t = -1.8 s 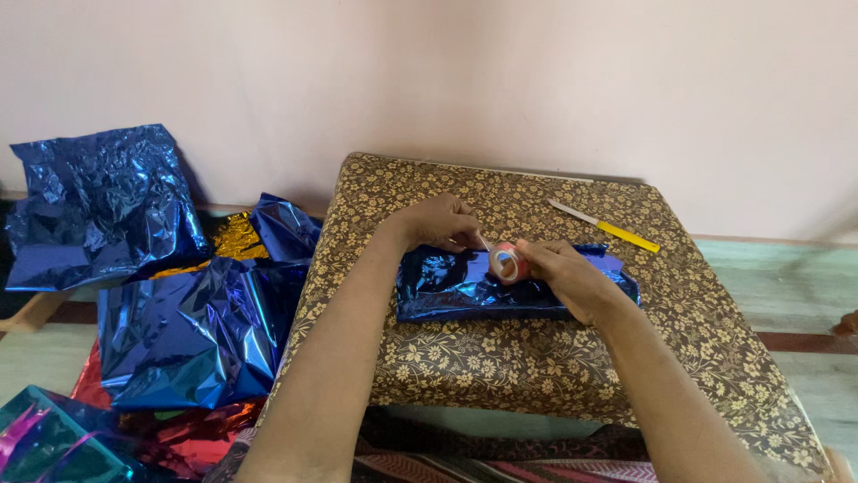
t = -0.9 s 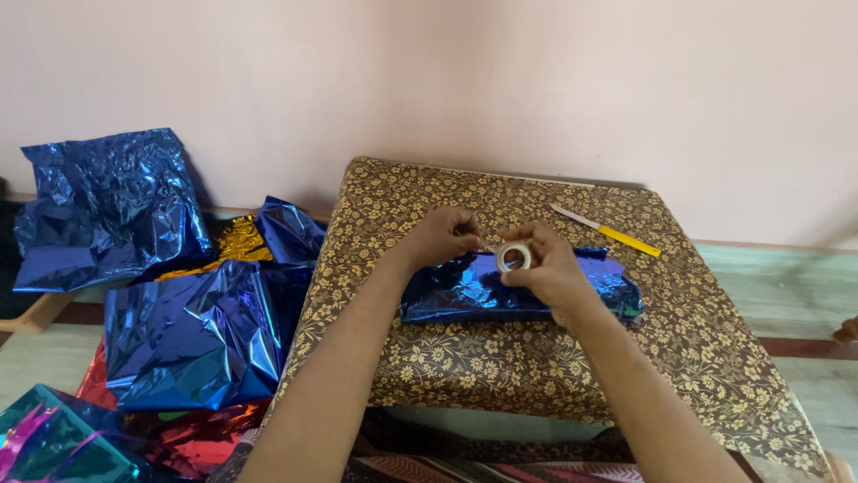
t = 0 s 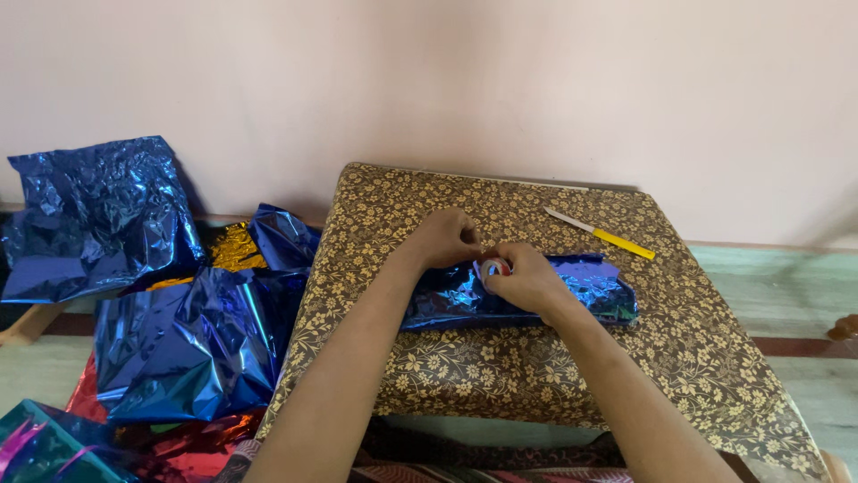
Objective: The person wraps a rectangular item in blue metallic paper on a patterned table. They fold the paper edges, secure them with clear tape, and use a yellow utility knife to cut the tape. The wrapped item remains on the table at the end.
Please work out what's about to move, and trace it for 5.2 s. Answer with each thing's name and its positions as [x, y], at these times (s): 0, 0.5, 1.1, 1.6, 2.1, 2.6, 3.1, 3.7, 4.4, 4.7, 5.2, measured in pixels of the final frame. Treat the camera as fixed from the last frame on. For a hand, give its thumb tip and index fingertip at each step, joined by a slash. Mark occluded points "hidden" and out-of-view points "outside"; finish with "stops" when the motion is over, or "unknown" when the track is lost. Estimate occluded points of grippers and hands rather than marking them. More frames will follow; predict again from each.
small clear tape roll with red core: [495, 271] [493, 273] [490, 273] [492, 273] [489, 284] [499, 269] [528, 227] [507, 245] [504, 247] [497, 256] [495, 257]
left hand: [476, 253]/[472, 248] [472, 250]/[476, 242] [474, 260]/[477, 248] [466, 266]/[473, 255] [469, 260]/[475, 257] [460, 257]/[471, 255] [482, 256]/[475, 246] [464, 249]/[460, 245] [471, 281]/[460, 270] [471, 276]/[467, 263] [460, 274]/[460, 269]
right hand: [488, 282]/[487, 269] [485, 282]/[482, 268] [488, 284]/[485, 272] [487, 281]/[489, 259] [494, 279]/[487, 263] [503, 270]/[495, 250] [542, 225]/[530, 212] [515, 233]/[502, 232] [505, 237]/[497, 233] [499, 244]/[491, 242] [504, 244]/[496, 244]

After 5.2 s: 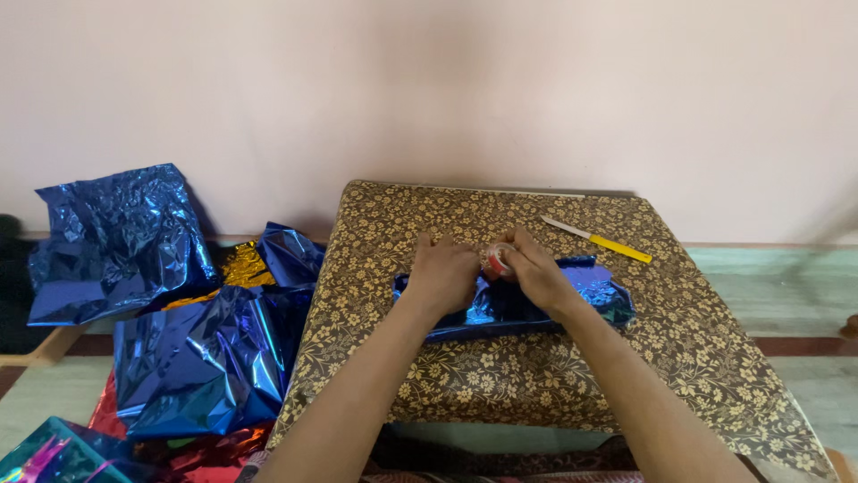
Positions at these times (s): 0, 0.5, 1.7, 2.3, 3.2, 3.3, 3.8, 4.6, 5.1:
small clear tape roll with red core: [497, 262] [511, 249] [471, 250] [465, 251] [462, 254] [462, 261] [463, 250] [458, 242] [455, 234]
left hand: [464, 280]/[465, 274] [462, 268]/[457, 251] [449, 292]/[471, 287] [455, 302]/[470, 296] [456, 292]/[471, 294] [455, 265]/[466, 260] [469, 262]/[459, 243] [466, 261]/[462, 241] [462, 251]/[459, 220]
right hand: [505, 249]/[498, 249] [506, 245]/[489, 243] [473, 245]/[464, 242] [460, 235]/[461, 238] [456, 237]/[462, 252] [458, 239]/[465, 252] [502, 222]/[504, 218] [471, 283]/[471, 272] [469, 282]/[472, 278]

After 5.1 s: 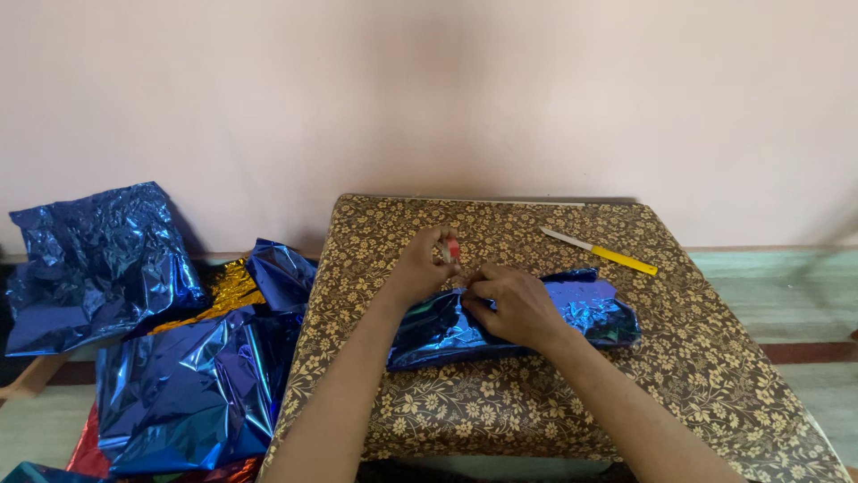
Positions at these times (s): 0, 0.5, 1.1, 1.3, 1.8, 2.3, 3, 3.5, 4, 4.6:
small clear tape roll with red core: [450, 250] [449, 250] [447, 247] [442, 250] [441, 261] [442, 269] [438, 267] [444, 266] [450, 266] [451, 262]
yellow-handled knife: [599, 251] [599, 251] [551, 238] [523, 256] [513, 270] [504, 270] [504, 275] [505, 277] [507, 277] [515, 276]
left hand: [459, 268]/[455, 235] [459, 269]/[450, 239] [459, 267]/[458, 242] [455, 265]/[455, 245] [460, 267]/[458, 256] [459, 296]/[456, 257] [452, 271]/[453, 247] [458, 286]/[453, 281] [459, 292]/[454, 284] [455, 294]/[449, 283]
right hand: [467, 304]/[470, 299] [542, 237]/[538, 232] [538, 241]/[528, 242] [510, 259]/[503, 260] [503, 275]/[498, 271] [495, 276]/[494, 273] [489, 277]/[476, 275] [490, 281]/[477, 279] [491, 280]/[479, 279] [492, 278]/[489, 278]

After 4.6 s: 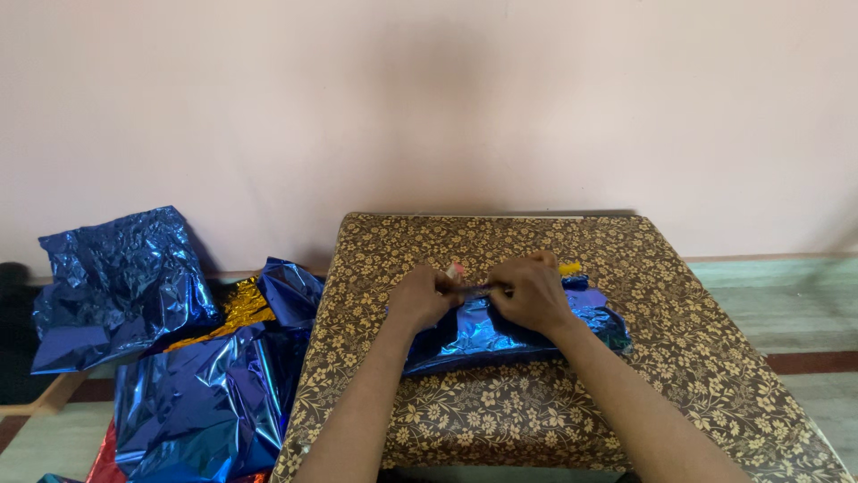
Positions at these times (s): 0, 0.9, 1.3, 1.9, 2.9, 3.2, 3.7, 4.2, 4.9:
small clear tape roll with red core: [456, 271] [440, 259] [438, 257] [465, 244] [529, 246] [522, 244] [505, 238] [484, 227] [504, 248]
yellow-handled knife: [513, 282] [579, 285] [579, 285] [579, 285] [579, 285] [579, 285] [579, 285] [582, 264] [603, 238]
left hand: [460, 302]/[454, 292] [462, 298]/[442, 272] [463, 303]/[442, 268] [460, 267]/[458, 259] [514, 265]/[506, 264] [519, 274]/[515, 276] [503, 257]/[506, 260] [490, 263]/[489, 253] [503, 260]/[503, 263]
right hand: [496, 286]/[493, 287] [475, 291]/[462, 288] [469, 298]/[459, 295] [482, 247]/[475, 239] [534, 248]/[528, 228] [527, 249]/[522, 229] [561, 244]/[563, 243] [590, 268]/[591, 262] [503, 227]/[515, 251]

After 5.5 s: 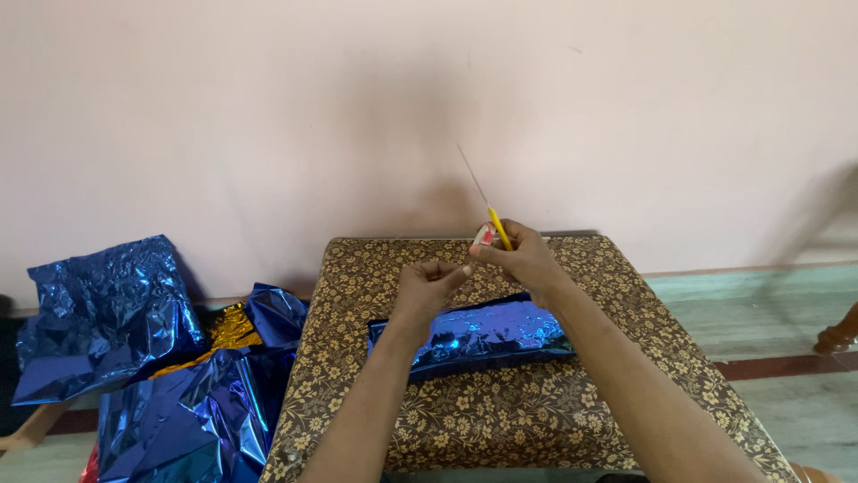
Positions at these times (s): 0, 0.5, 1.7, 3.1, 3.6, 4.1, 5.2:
small clear tape roll with red core: [484, 239] [483, 233] [430, 238] [429, 251] [468, 259] [484, 268] [447, 264]
yellow-handled knife: [492, 215] [489, 207] [497, 273] [511, 244] [483, 238] [492, 241] [520, 282]
left hand: [470, 272]/[465, 277] [464, 263]/[462, 266] [425, 256]/[424, 255] [417, 258]/[414, 256] [453, 275]/[453, 278] [476, 301]/[474, 304] [451, 276]/[449, 274]
right hand: [472, 249]/[477, 237] [471, 243]/[476, 232] [508, 275]/[520, 286] [499, 275]/[500, 263] [477, 260]/[471, 253] [488, 263]/[482, 254] [521, 290]/[522, 280]

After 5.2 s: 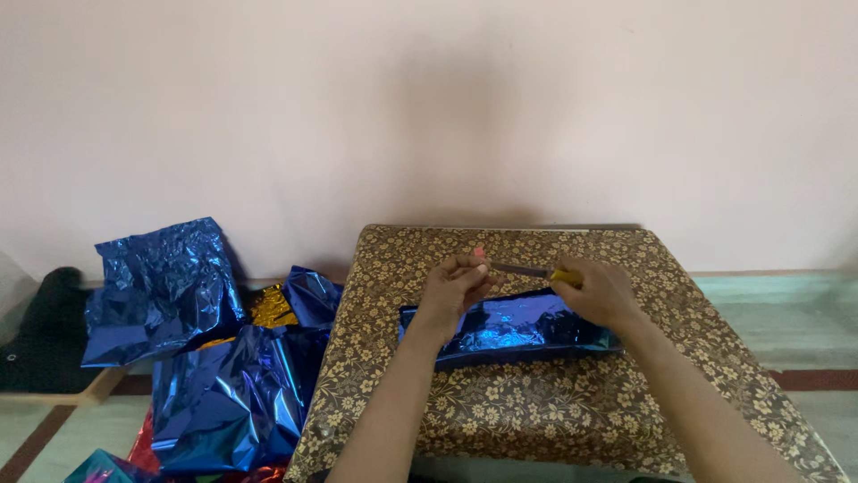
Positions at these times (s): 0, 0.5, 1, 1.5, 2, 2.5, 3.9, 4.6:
small clear tape roll with red core: [479, 255] [489, 254] [466, 274] [483, 264] [499, 270] [518, 269] hidden [542, 285]
yellow-handled knife: [554, 275] [543, 270] [595, 231] [617, 292] [626, 297] [626, 297] [626, 297] hidden
left hand: [483, 267]/[480, 265] [493, 278]/[497, 272] [471, 291]/[472, 287] [480, 280]/[482, 276] [494, 289]/[495, 287] [475, 276]/[478, 272] [472, 275]/[465, 265] [565, 351]/[534, 290]
right hand: [554, 284]/[556, 273] [534, 278]/[550, 280] [585, 241]/[592, 254] [611, 284]/[618, 275] [506, 273]/[487, 259] [525, 265]/[525, 258] [509, 249]/[509, 251] [562, 285]/[561, 277]

